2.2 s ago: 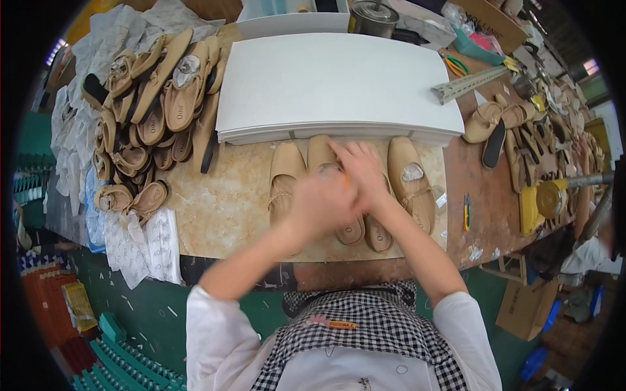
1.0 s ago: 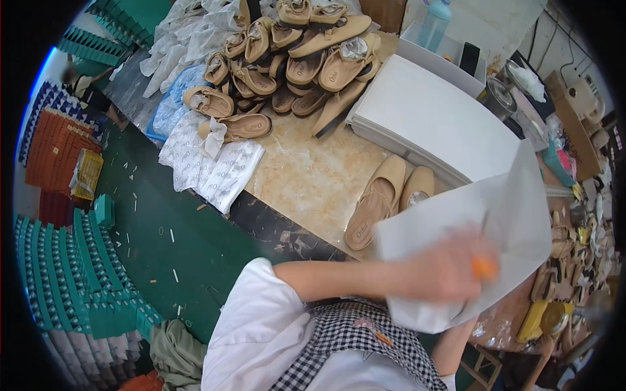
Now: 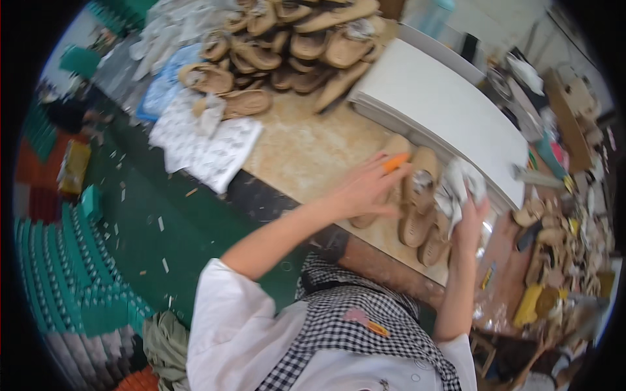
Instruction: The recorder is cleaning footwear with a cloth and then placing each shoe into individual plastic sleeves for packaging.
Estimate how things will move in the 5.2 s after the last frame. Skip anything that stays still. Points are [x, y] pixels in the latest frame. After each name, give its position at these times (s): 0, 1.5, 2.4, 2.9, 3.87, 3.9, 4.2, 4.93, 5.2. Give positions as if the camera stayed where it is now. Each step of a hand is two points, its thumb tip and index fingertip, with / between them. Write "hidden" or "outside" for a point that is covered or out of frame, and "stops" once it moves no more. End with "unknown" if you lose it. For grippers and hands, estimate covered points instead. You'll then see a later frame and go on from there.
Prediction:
tan shoe with loose tissue: [237, 104] [232, 103] [240, 134] [287, 161] [302, 137] stops
tan shoe: [205, 78] [205, 78] [205, 78] [205, 78] [205, 78] [205, 78] [205, 78] [148, 83] [144, 82]
white printed sleeve: hidden hidden hidden hidden [214, 178] [210, 177] [170, 156] [185, 128] [177, 122]
left hand: [392, 206]/[407, 165] [225, 119]/[213, 109] [216, 120]/[202, 108] [251, 145]/[248, 113] [202, 134]/[208, 141] [196, 130]/[202, 137] [129, 108]/[130, 115] [166, 73]/[173, 77] [155, 62]/[161, 64]
right hand: [458, 187]/[459, 176] [406, 205]/[405, 190] [408, 219]/[405, 202] [293, 171]/[311, 148] [204, 139]/[212, 143] [195, 140]/[204, 145] [171, 131]/[180, 135] [172, 74]/[184, 64] [154, 105]/[154, 80]

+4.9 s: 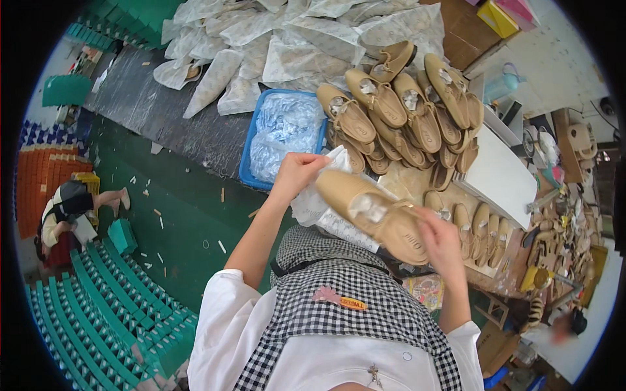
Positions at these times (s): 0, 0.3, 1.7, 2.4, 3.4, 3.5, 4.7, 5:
tan shoe: [374, 215] [359, 208] [339, 62] stops
white printed sleeve: [315, 194] [319, 196] [341, 63] stops
stack of white printed sleeves: [344, 225] [344, 225] [343, 200] [353, 198] [316, 141] [300, 141] [285, 142] [284, 132]
tan shoe: [417, 109] [417, 109] [417, 109] [417, 109] [425, 148] [373, 179] hidden hidden
tan shoe: [393, 61] [393, 61] [393, 61] [393, 61] [393, 61] [393, 61] [414, 81] [341, 158]
left hand: [324, 163]/[324, 161] [329, 163]/[328, 160] [379, 218]/[368, 214] [342, 180]/[348, 183] [323, 129]/[322, 125] [333, 149]/[335, 143] [287, 121]/[286, 119] [317, 152]/[315, 149]
right hand: [419, 225]/[416, 209] [397, 241]/[388, 217] [363, 247]/[366, 236] [361, 160]/[359, 151] [458, 164]/[453, 152] [404, 184]/[396, 167] [432, 78]/[430, 75] [349, 156]/[343, 153]

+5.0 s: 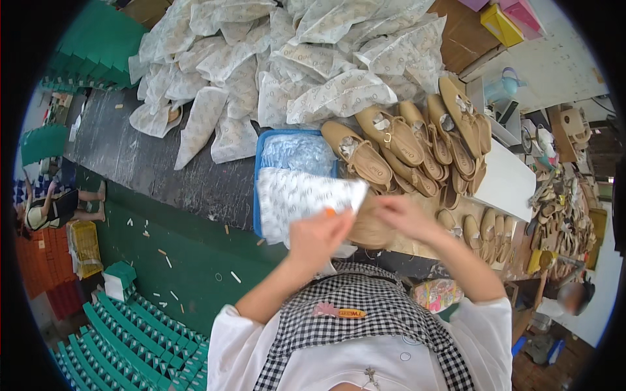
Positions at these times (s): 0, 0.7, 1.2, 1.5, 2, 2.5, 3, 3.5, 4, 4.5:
stack of white printed sleeves: [305, 200] [306, 196] [298, 182] [239, 189] [279, 182] [235, 188] [322, 199] [287, 225] [315, 216] [356, 203]
tan shoe: [389, 135] [398, 136] [299, 166] hidden hidden hidden hidden hidden hidden hidden
tan shoe: [356, 153] [356, 153] [356, 153] [356, 153] [370, 164] hidden hidden hidden hidden hidden
tan shoe: [411, 172] [411, 172] [411, 172] [411, 172] [411, 172] [411, 172] [409, 163] [268, 133] hidden hidden
tan shoe: [417, 129] [417, 129] [417, 129] [417, 129] [417, 129] [417, 129] [417, 129] [417, 129] [422, 136] [362, 201]
left hand: [345, 221]/[342, 216] [287, 177]/[286, 172] [315, 215]/[313, 213] [226, 186]/[230, 187] [295, 173]/[292, 169] [209, 200]/[216, 206] [323, 193]/[319, 190] [266, 228]/[268, 232] [302, 209]/[298, 208] [379, 244]/[376, 238]
right hand: [375, 215]/[366, 208] [407, 157]/[408, 148] [321, 182]/[310, 180] [248, 181]/[244, 175] [401, 170]/[399, 164] [237, 173]/[231, 155] [418, 201]/[421, 189] [284, 169]/[273, 159] [413, 169]/[418, 161] [375, 213]/[366, 201]

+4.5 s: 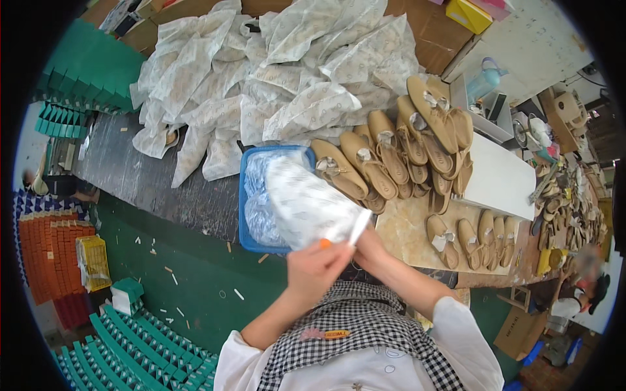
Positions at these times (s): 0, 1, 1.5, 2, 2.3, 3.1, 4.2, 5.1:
stack of white printed sleeves: [313, 205] [308, 186] [240, 197] [294, 188] [326, 180] [308, 180] [272, 185] [244, 182]
tan shoe: [430, 112] [324, 195] hidden hidden hidden hidden hidden hidden
tan shoe: [368, 164] [368, 164] [368, 164] [382, 189] [330, 147] hidden hidden hidden
tan shoe: [424, 135] [424, 135] [424, 135] [424, 135] [424, 135] [381, 160] hidden hidden
tan shoe: hidden hidden hidden [364, 153] [364, 153] hidden [349, 171] hidden
left hand: [340, 245]/[337, 240] [327, 211]/[324, 209] [217, 194]/[221, 200] [304, 186]/[301, 181] [336, 228]/[331, 225] [314, 167]/[311, 165] [286, 181]/[282, 179] [198, 199]/[197, 203]
right hand: [338, 216]/[330, 205] [350, 228]/[340, 223] [271, 196]/[271, 189] [425, 215]/[419, 209] [348, 159]/[337, 151] [425, 202]/[419, 198] [384, 216]/[379, 207] [361, 176]/[361, 165]

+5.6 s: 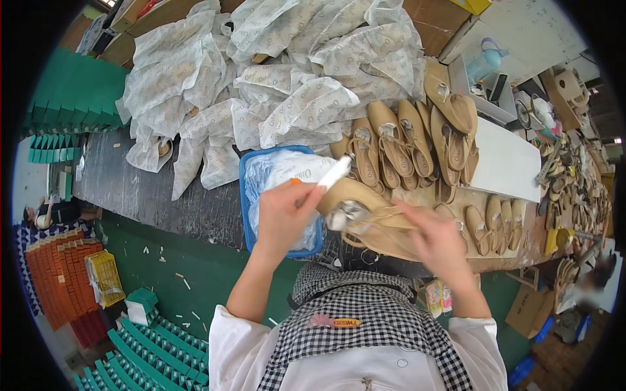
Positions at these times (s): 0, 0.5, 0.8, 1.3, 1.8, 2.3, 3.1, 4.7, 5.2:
stack of white printed sleeves: [298, 181] [305, 176] [325, 197] [313, 205] [321, 199] [227, 171] [337, 185] [273, 162] [318, 183]
tan shoe: [372, 217] [368, 228] [330, 192] hidden hidden hidden hidden hidden hidden
tan shoe: [389, 137] [389, 137] [389, 137] [389, 137] [397, 201] hidden hidden hidden hidden
tan shoe: [415, 137] [415, 137] [415, 137] [415, 137] [415, 137] [415, 137] [391, 137] hidden hidden
tan shoe: [365, 152] [365, 152] [365, 152] [365, 152] [365, 152] [365, 152] [365, 152] [365, 152] [391, 157]
left hand: [316, 185]/[311, 183] [339, 224]/[336, 222] [359, 262]/[358, 258] [279, 197]/[283, 202] [322, 181]/[319, 179] [212, 227]/[215, 231] [327, 193]/[324, 190] [289, 196]/[291, 195] [313, 184]/[310, 178]
right hand: [420, 231]/[405, 202] [382, 231]/[379, 214] [360, 217]/[351, 205] [351, 200]/[351, 193] [438, 205]/[433, 195] [239, 187]/[234, 175] [401, 169]/[400, 146] [313, 198]/[312, 188] [416, 170]/[413, 162]

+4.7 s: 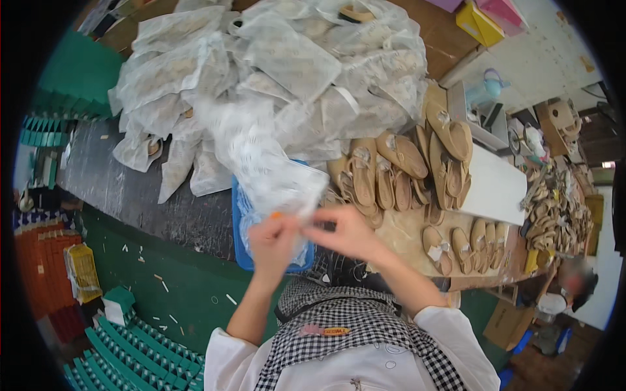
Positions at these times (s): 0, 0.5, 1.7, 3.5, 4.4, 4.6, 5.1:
stack of white printed sleeves: [274, 181] [318, 205] [282, 247] hidden hidden hidden hidden
tan shoe: [363, 171] [387, 180] hidden hidden hidden hidden hidden
tan shoe: [384, 182] hidden [367, 209] hidden hidden hidden hidden
left hand: [289, 218]/[291, 217] [313, 206]/[310, 199] [274, 222]/[272, 216] outside outside outside/[300, 390] outside
right hand: [313, 221]/[312, 210] [409, 193]/[407, 184] [401, 235]/[400, 229] outside [286, 383]/[285, 380] outside/[288, 390] outside

